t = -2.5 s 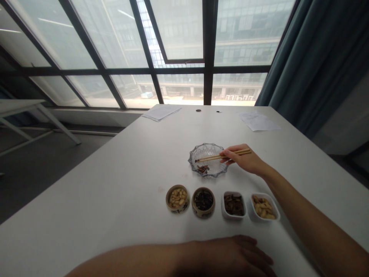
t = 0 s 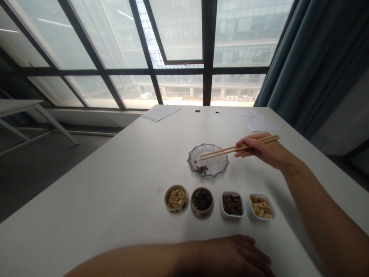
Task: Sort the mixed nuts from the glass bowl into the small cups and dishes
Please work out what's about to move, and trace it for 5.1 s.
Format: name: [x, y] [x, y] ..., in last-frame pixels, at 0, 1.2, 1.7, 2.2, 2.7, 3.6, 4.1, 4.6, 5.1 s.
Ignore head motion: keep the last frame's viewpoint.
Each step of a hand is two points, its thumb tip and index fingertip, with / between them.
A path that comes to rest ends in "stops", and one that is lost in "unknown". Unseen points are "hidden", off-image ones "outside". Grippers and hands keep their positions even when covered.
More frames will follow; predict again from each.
pair of wooden chopsticks: [239, 148] [226, 153] [239, 164] [242, 169] [240, 155] [225, 158] [239, 147] [269, 164] [263, 159]
small black seed: [195, 162] [195, 160] [203, 188] hidden hidden hidden hidden hidden hidden
brown nut piece: hidden hidden hidden hidden hidden [198, 166] [200, 157] [233, 199] hidden
right hand: [243, 139]/[238, 145] [225, 147]/[223, 150] [244, 152]/[238, 159] [246, 156]/[241, 165] [245, 144]/[239, 152] [221, 151]/[223, 158] [242, 136]/[240, 143] [270, 150]/[269, 161] [266, 145]/[263, 154]

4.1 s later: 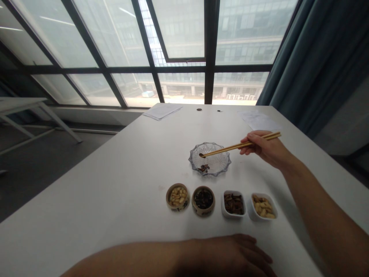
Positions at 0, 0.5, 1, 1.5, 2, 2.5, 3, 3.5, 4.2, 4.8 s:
pair of wooden chopsticks: [242, 145] [273, 164] [266, 159] [239, 150] [231, 156] [229, 156] [232, 151] [238, 167] [242, 150] [232, 156]
brown nut piece: [202, 155] [235, 199] hidden hidden hidden hidden hidden hidden hidden hidden
small black seed: hidden hidden hidden hidden hidden [201, 167] [201, 161] [204, 193] hidden hidden
right hand: [245, 135]/[243, 142] [275, 149]/[273, 161] [270, 144]/[266, 154] [237, 143]/[235, 149] [229, 150]/[229, 155] [228, 149]/[228, 156] [233, 144]/[232, 150] [241, 156]/[239, 163] [246, 140]/[242, 147] [230, 148]/[230, 155]

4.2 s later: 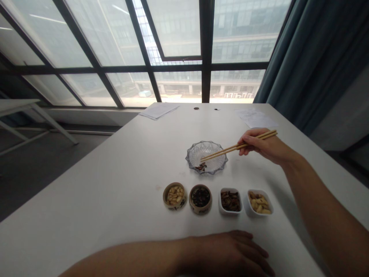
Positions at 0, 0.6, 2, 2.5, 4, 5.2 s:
pair of wooden chopsticks: [239, 147] [229, 153] [235, 165] [239, 166] [236, 150] [236, 152]
small black seed: hidden [202, 165] [204, 193] hidden hidden hidden
right hand: [242, 137]/[239, 144] [227, 146]/[227, 153] [235, 155]/[236, 162] [240, 153]/[241, 161] [234, 143]/[233, 149] [234, 147]/[234, 152]

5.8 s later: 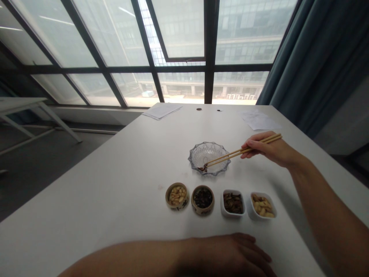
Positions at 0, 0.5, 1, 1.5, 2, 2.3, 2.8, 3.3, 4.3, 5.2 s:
pair of wooden chopsticks: [244, 151] [242, 168] [239, 152] [235, 154] [234, 154] [237, 151] [239, 167] [241, 150] stops
small black seed: hidden hidden [205, 165] [205, 165] [205, 165] [205, 163] [208, 196] hidden hidden hidden
right hand: [246, 143]/[243, 148] [244, 157]/[241, 164] [237, 144]/[237, 150] [232, 147]/[232, 153] [233, 146]/[232, 152] [238, 141]/[237, 147] [241, 155]/[239, 163] [244, 139]/[241, 146] [240, 141]/[237, 147] [244, 141]/[241, 148]

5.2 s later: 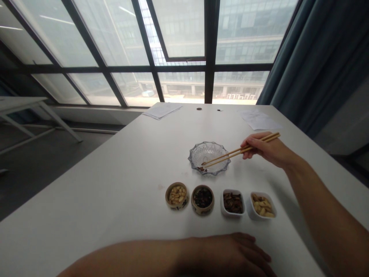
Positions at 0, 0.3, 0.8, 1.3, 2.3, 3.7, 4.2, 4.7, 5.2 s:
pair of wooden chopsticks: [242, 150] [237, 154] [236, 153] [234, 154] [238, 159] [262, 168] [251, 149] [231, 153] [229, 154]
brown nut piece: [204, 163] [204, 163] [204, 163] [204, 163] [204, 163] [232, 202] hidden hidden hidden
right hand: [245, 140]/[241, 147] [236, 144]/[235, 152] [234, 144]/[233, 151] [232, 147]/[232, 153] [243, 145]/[239, 154] [267, 147]/[263, 158] [260, 135]/[253, 143] [233, 144]/[230, 151] [230, 144]/[229, 152]

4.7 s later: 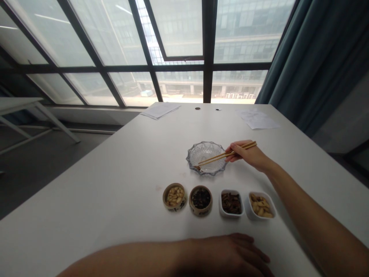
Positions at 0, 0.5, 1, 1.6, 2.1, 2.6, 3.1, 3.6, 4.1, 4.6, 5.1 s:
pair of wooden chopsticks: [228, 154] [226, 155] [252, 150] [256, 152] [231, 151] [227, 155] [239, 149] [255, 163] [229, 155] [228, 154] [262, 173]
brown nut piece: [197, 168] [197, 167] [215, 170] hidden hidden hidden hidden hidden hidden hidden hidden
small brown nut piece: hidden hidden [199, 170] [199, 170] [199, 170] [199, 170] [199, 170] [199, 170] [199, 170] [197, 165] [238, 211]
right hand: [229, 144]/[227, 152] [226, 145]/[226, 153] [259, 135]/[254, 144] [265, 136]/[260, 145] [232, 143]/[229, 149] [228, 146]/[226, 152] [248, 134]/[243, 144] [265, 140]/[258, 151] [230, 147]/[229, 154] [230, 143]/[228, 151] [269, 151]/[264, 162]

